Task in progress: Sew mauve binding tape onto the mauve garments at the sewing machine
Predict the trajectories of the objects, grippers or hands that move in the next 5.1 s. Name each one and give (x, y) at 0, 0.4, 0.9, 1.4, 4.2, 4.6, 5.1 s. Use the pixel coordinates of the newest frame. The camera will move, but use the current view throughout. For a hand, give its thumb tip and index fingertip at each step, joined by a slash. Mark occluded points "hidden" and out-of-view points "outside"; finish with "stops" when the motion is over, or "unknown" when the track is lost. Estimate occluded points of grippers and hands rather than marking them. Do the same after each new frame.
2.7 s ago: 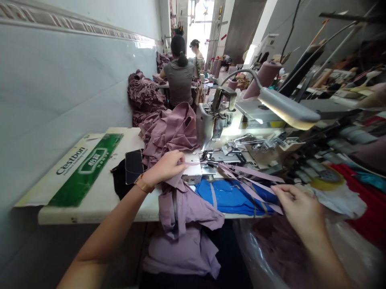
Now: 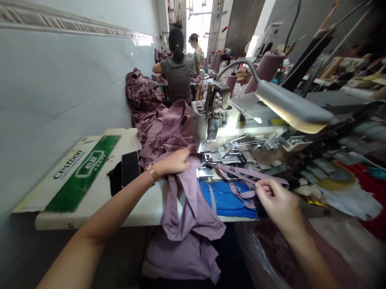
mauve garment: (188, 199) (184, 197) (195, 198) (196, 196) (198, 206) stops
mauve binding tape: (250, 174) (253, 173) (253, 173) (255, 173) (258, 176) stops
left hand: (187, 162)/(200, 147) (186, 161)/(201, 151) (196, 162)/(200, 155) (203, 170)/(204, 156) (221, 167)/(221, 167) (222, 176)/(221, 177) (224, 182)/(224, 183)
right hand: (258, 186)/(258, 187) (202, 193)/(200, 190) (225, 187)/(223, 183) (215, 169)/(218, 171) unknown

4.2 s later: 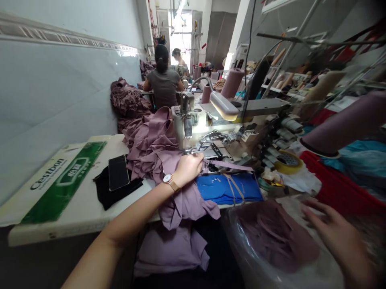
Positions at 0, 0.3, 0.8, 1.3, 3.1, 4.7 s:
mauve garment: (186, 199) (186, 199) (186, 199) (186, 199) (182, 189) (181, 184)
left hand: (201, 161)/(201, 162) (202, 168)/(201, 170) (204, 174)/(204, 175) (203, 186)/(204, 188) (169, 180)/(178, 173) (177, 192)/(175, 196)

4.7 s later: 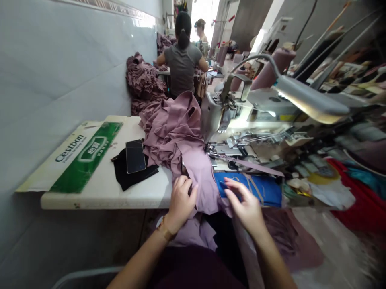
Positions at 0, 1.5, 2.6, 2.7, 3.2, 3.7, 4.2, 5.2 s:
mauve garment: (198, 178) (197, 181) (202, 177) (197, 176) (200, 176) (198, 182) (191, 164) (176, 155)
left hand: (197, 187)/(194, 191) (191, 147)/(190, 148) (207, 139)/(209, 136) (193, 155)/(191, 152) (188, 176)/(181, 174) (184, 173)/(185, 160) (177, 143)/(184, 140) (158, 153)/(161, 150)

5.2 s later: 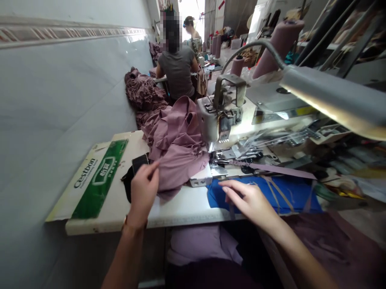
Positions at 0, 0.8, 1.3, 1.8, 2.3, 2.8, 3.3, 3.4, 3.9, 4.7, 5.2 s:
mauve garment: (180, 166) (190, 183) (198, 191) (197, 195) (198, 192) (198, 192) (196, 193) (193, 192) (185, 196) stops
black thread snips: (255, 154) (255, 154) (264, 156) (244, 161) (224, 167) (219, 164) (221, 163) (231, 167) (191, 175) (180, 155) (182, 155)
left hand: (159, 171)/(162, 165) (217, 170)/(215, 175) (192, 171)/(198, 171) (203, 170)/(211, 174) (197, 166)/(205, 168) (197, 166)/(205, 169) (185, 160)/(193, 160) (172, 154)/(179, 150) (160, 161)/(166, 158) (172, 173)/(172, 164) (167, 172)/(167, 175)
right hand: (225, 188)/(218, 186) (226, 195)/(222, 195) (259, 157)/(256, 155) unknown

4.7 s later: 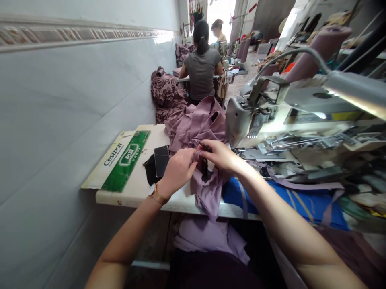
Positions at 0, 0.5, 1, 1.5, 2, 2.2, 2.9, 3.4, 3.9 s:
black thread snips: (204, 147) (207, 147) (206, 150) (207, 150) (202, 162) (198, 159) (203, 163) (210, 165) (229, 177)
left hand: (195, 162)/(196, 154) (193, 159)/(193, 162) (193, 166)/(191, 161) (187, 160)/(186, 167) (188, 152)/(189, 155) (192, 151)/(193, 155) (200, 147)/(199, 152) (199, 141)/(197, 146) (144, 84)/(139, 79)
right hand: (200, 153)/(198, 153) (202, 154)/(199, 154) (202, 157)/(198, 156) (203, 156)/(199, 152) (197, 165)/(197, 159) (194, 162)/(194, 157) (200, 165)/(201, 163) (205, 167)/(207, 166) (224, 179)/(225, 178)

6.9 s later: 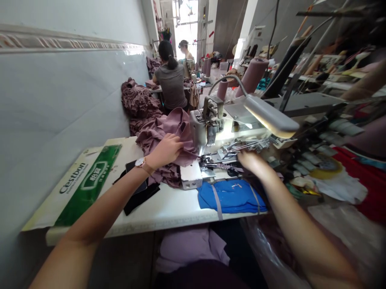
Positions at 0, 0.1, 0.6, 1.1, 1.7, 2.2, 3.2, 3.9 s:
mauve garment: (192, 249) (192, 249) (190, 222) (194, 204) (198, 207) (196, 203) (186, 207) (198, 213)
left hand: (183, 149)/(184, 150) (182, 152)/(181, 156) (198, 194)/(199, 199) (195, 190)/(206, 185) (199, 177)/(207, 172) (195, 177)/(199, 173) (180, 190)/(184, 190) (189, 201)/(191, 204)
right hand: (233, 149)/(235, 149) (242, 155)/(240, 156) (207, 187)/(190, 192) (203, 201)/(203, 200) (206, 182)/(205, 167) (215, 197)/(214, 191) (206, 269)/(208, 277) (232, 258)/(221, 252)

